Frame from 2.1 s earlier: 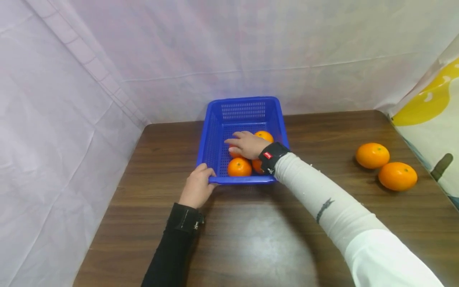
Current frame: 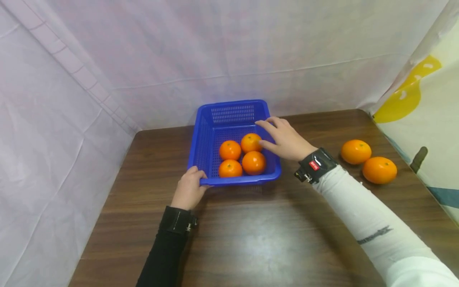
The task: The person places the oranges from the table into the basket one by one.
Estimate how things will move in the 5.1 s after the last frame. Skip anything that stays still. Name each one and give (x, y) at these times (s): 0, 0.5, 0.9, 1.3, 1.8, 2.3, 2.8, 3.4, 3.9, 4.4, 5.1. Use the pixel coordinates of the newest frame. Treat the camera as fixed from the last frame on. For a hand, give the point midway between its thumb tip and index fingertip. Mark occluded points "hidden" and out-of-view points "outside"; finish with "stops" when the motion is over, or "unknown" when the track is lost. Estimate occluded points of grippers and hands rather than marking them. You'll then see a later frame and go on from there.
right hand: (255, 133) (268, 137) (278, 140) (287, 142) (298, 142) (309, 143) (321, 143) (332, 143) (336, 145) (335, 144) (338, 150)

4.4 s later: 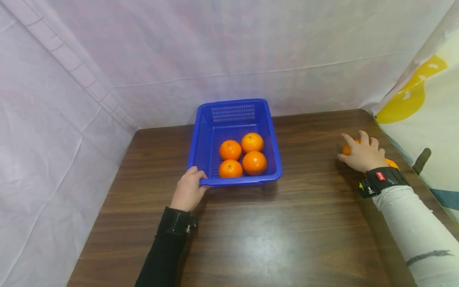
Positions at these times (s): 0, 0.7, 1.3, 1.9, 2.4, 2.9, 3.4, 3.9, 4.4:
orange: (356, 151) (356, 151) (355, 150) (336, 141) (309, 133) (299, 130) (291, 127) (282, 122) (269, 116)
right hand: (336, 144) (339, 150) (338, 150) (319, 141) (294, 134) (285, 132) (278, 130) (271, 124) (258, 119)

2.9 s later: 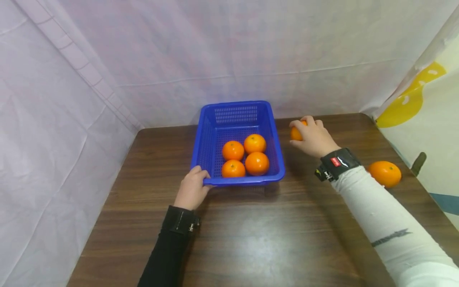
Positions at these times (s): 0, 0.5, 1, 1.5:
orange: (303, 132) (295, 128) (286, 123) (273, 117)
right hand: (288, 134) (281, 131) (274, 125) (261, 120)

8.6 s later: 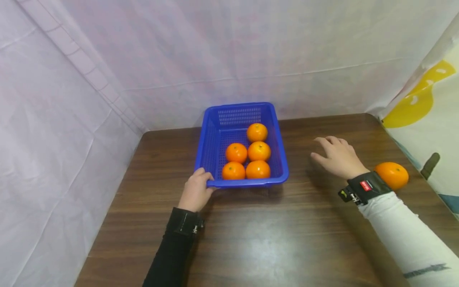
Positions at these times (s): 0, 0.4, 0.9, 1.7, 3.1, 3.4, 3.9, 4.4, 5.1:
orange: (391, 175) (391, 175) (391, 175) (391, 174) (388, 172) (377, 167) (348, 154) (323, 139) (297, 129)
right hand: (310, 147) (328, 150) (354, 152) (371, 165) (370, 167) (358, 161) (331, 150) (307, 137) (283, 129)

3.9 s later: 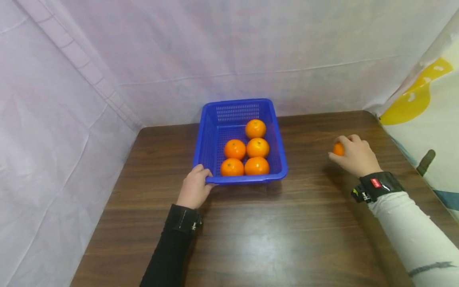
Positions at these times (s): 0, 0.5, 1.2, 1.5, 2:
orange: (346, 151) (322, 136) (296, 126) (287, 123) (269, 118)
right hand: (330, 147) (305, 134) (282, 126) (274, 122) (257, 119)

